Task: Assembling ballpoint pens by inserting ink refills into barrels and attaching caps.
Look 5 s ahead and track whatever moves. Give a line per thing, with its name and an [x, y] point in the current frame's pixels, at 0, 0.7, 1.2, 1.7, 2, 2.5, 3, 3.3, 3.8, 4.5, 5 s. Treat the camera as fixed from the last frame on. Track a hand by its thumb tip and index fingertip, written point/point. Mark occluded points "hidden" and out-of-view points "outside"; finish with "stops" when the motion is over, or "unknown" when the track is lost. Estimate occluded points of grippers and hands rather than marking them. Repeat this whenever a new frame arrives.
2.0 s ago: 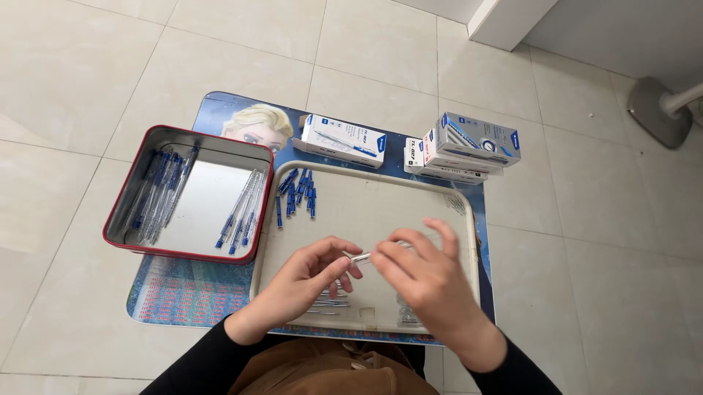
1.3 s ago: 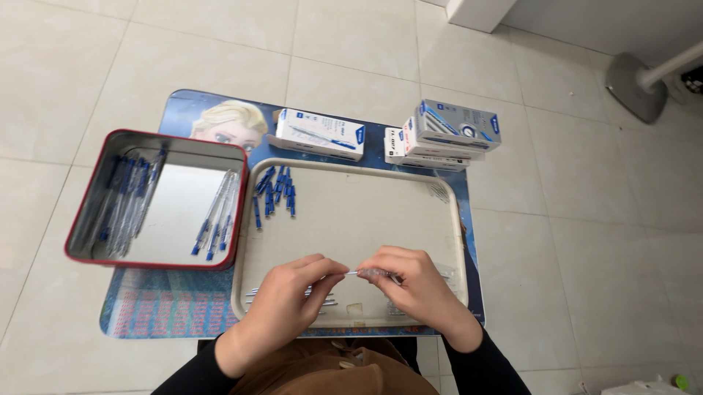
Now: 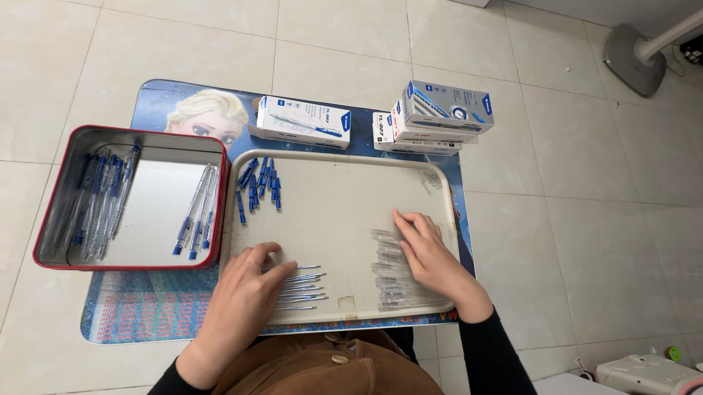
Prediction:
thin ink refill: [289, 269] [279, 279] [279, 279] [279, 279] hidden hidden hidden hidden hidden hidden hidden
clear pen barrel: [192, 208] [192, 208] [186, 199] [176, 182] [359, 270] [359, 276] [359, 277] [360, 278] [363, 267] [363, 269] [366, 257]
blue pen cap with clip: [181, 239] hidden hidden hidden [331, 270] [329, 273] [327, 270] [328, 270] [308, 259] [269, 227] hidden
left hand: [283, 279]/[292, 267] [189, 227]/[183, 216] [172, 222]/[162, 230] [143, 208]/[135, 209] [324, 274]/[321, 265] [313, 287]/[319, 276] [314, 285]/[319, 269] [315, 283]/[318, 273] [289, 265]/[290, 263] [271, 257]/[270, 254] [309, 259]/[310, 240]
right hand: [405, 245]/[394, 213] [407, 247]/[403, 230] [408, 234]/[405, 221] [399, 253]/[394, 239] [339, 283]/[334, 254] [345, 292]/[343, 267] [347, 285]/[341, 265] [345, 284]/[338, 266] [348, 277]/[341, 253] [347, 277]/[341, 265] [363, 265]/[349, 254]

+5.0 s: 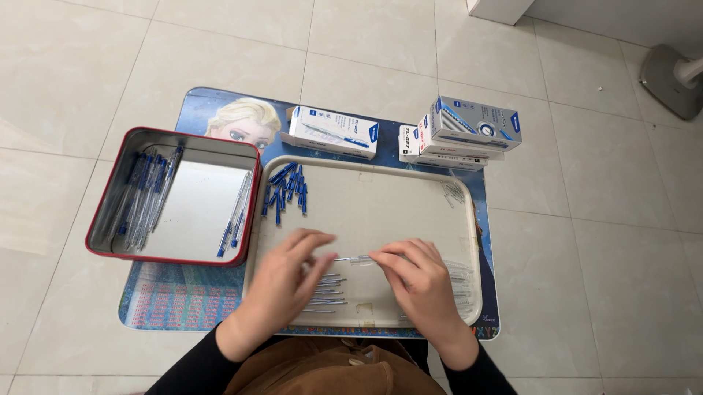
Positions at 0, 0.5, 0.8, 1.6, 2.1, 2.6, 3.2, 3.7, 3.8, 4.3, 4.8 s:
clear pen barrel: [387, 259] [421, 249] [463, 235] [428, 255] [428, 255] hidden hidden hidden hidden hidden hidden
thin ink refill: [357, 259] [356, 258] [310, 257] [305, 273] [305, 273] [305, 273] hidden hidden hidden hidden hidden
clear pen barrel: hidden hidden [240, 204] [240, 204] [222, 200] [194, 172] [361, 288] [378, 282] [378, 281] [379, 276] [386, 267]
blue pen cap with clip: hidden hidden [227, 238] hidden hidden hidden [339, 284] [349, 277] [349, 274] [339, 268] [292, 221]
left hand: [332, 258]/[333, 240] [323, 274]/[332, 268] [281, 274]/[290, 253] [230, 221]/[229, 214] [206, 228]/[203, 229] [183, 199]/[170, 196] [352, 295]/[355, 288] [335, 284]/[338, 276] [335, 277]/[332, 275] [328, 263]/[327, 274] [295, 246]/[294, 240]
right hand: [382, 268]/[370, 256] [414, 259]/[401, 246] [450, 236]/[450, 222] [439, 254]/[435, 242] [421, 260]/[415, 243] [410, 273]/[402, 255] [365, 295]/[361, 278] [370, 288]/[363, 270] [367, 286]/[362, 268] [365, 281]/[364, 258] [375, 273]/[372, 261]

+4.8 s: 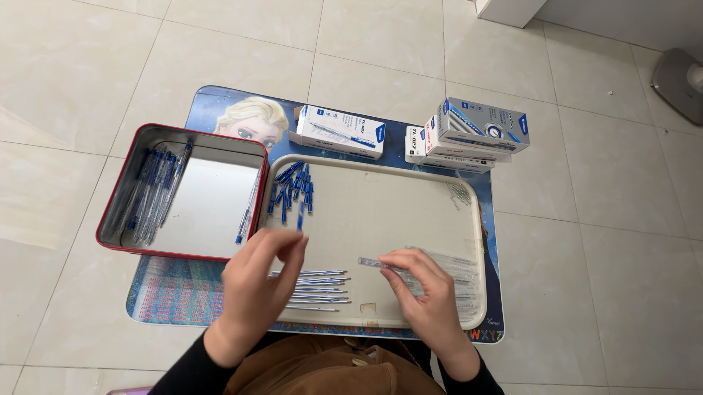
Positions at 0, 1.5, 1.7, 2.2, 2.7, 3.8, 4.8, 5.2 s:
clear pen barrel: [393, 269] [405, 266] [463, 216] [472, 198] [436, 246] hidden hidden hidden
thin ink refill: hidden [350, 261] [323, 243] [312, 254] [314, 260] [305, 271] hidden hidden
clear pen barrel: hidden hidden hidden hidden hidden [197, 175] [385, 274] [387, 269]
left hand: [303, 246]/[302, 239] [337, 271]/[348, 264] [307, 251]/[314, 241] [296, 266]/[303, 251] [294, 273]/[309, 258] [209, 191]/[195, 171] [335, 269]/[340, 257] [332, 255]/[327, 254]
right hand: [382, 275]/[379, 262] [391, 269]/[378, 266] [440, 216]/[441, 212] [460, 203]/[472, 189] [443, 253]/[423, 233] [404, 269]/[390, 244] [375, 282]/[366, 258] [372, 279]/[367, 259]

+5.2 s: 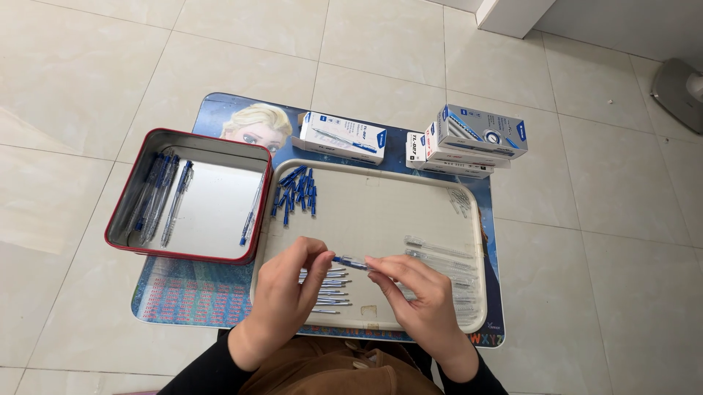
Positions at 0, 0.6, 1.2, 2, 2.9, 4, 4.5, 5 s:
clear pen barrel: [384, 271] [388, 259] [388, 237] [404, 268] [469, 204] [430, 251] hidden hidden
blue pen cap with clip: [345, 261] [300, 205] hidden hidden hidden hidden hidden hidden
thin ink refill: hidden hidden [352, 248] [351, 259] [313, 251] [306, 277] [306, 277] hidden
clear pen barrel: [177, 204] [177, 204] [177, 204] [177, 204] [177, 204] [177, 203] [193, 180] [390, 271]
blue pen cap with clip: [186, 174] [186, 174] [186, 174] [186, 174] [186, 174] [186, 177] [197, 170] [352, 259]
left hand: [331, 257]/[326, 257] [305, 220]/[306, 215] [335, 231]/[361, 240] [346, 265]/[356, 262] [289, 268]/[302, 250] [193, 202]/[179, 199] [225, 187]/[215, 181] [340, 269]/[344, 250]
right hand: [370, 281]/[365, 261] [383, 269]/[378, 254] [382, 239]/[373, 246] [389, 273]/[374, 263] [455, 205]/[468, 199] [425, 253]/[422, 216] [387, 269]/[380, 240] [379, 276]/[370, 256]

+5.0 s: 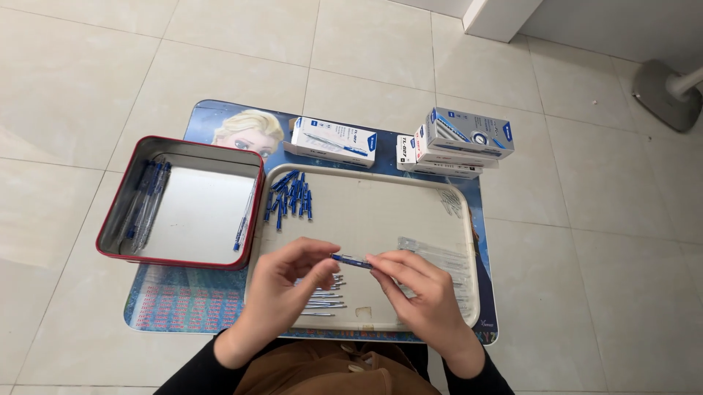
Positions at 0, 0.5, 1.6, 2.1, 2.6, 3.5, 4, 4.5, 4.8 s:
clear pen barrel: [384, 271] [385, 274] [397, 253] [383, 244] [394, 266] [455, 201] [432, 240] [424, 244] hidden
blue pen cap with clip: [347, 260] [353, 269] [322, 200] stops
thin ink refill: hidden hidden hidden [340, 252] [342, 260] [306, 262] stops
left hand: [335, 271]/[339, 251] [341, 276]/[343, 266] [325, 215]/[316, 212] [331, 257]/[342, 255] [333, 265]/[341, 263] [300, 271]/[301, 258] [296, 267]/[297, 250] [159, 196]/[157, 198] [188, 205]/[175, 205]
right hand: [374, 277]/[365, 257] [371, 281]/[364, 263] [389, 260]/[382, 249] [382, 257]/[365, 244] [369, 268]/[362, 261] [441, 219]/[442, 202] [438, 246]/[419, 230] [418, 254]/[408, 232] [405, 266]/[394, 245]

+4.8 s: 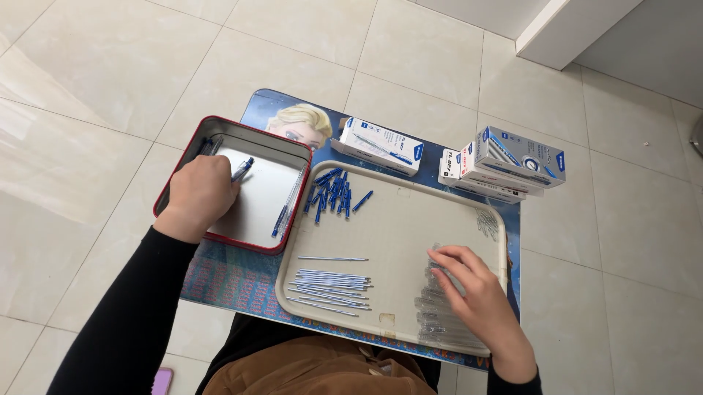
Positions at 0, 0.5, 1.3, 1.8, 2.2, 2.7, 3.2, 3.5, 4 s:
clear pen barrel: [209, 181] [373, 276] [410, 291] [413, 296] [414, 297] [419, 283] [425, 272] [428, 259] [435, 242]
blue pen cap with clip: hidden [353, 270] [380, 279] [382, 287] [385, 289] [362, 258] [351, 208] [352, 189] [356, 193]
left hand: [231, 184]/[219, 182] [378, 289]/[374, 280] [363, 282]/[372, 271] [367, 293]/[370, 285] [369, 297]/[375, 285] [342, 259]/[341, 254] [346, 216]/[355, 210] [330, 211]/[346, 193] [369, 260]/[380, 252]
right hand: [435, 277]/[427, 254] [385, 303]/[385, 273] [396, 297]/[392, 277] [395, 301]/[391, 283] [397, 302]/[395, 287] [403, 289]/[402, 271] [408, 273]/[407, 256] [417, 259]/[406, 252] [425, 242]/[409, 246]

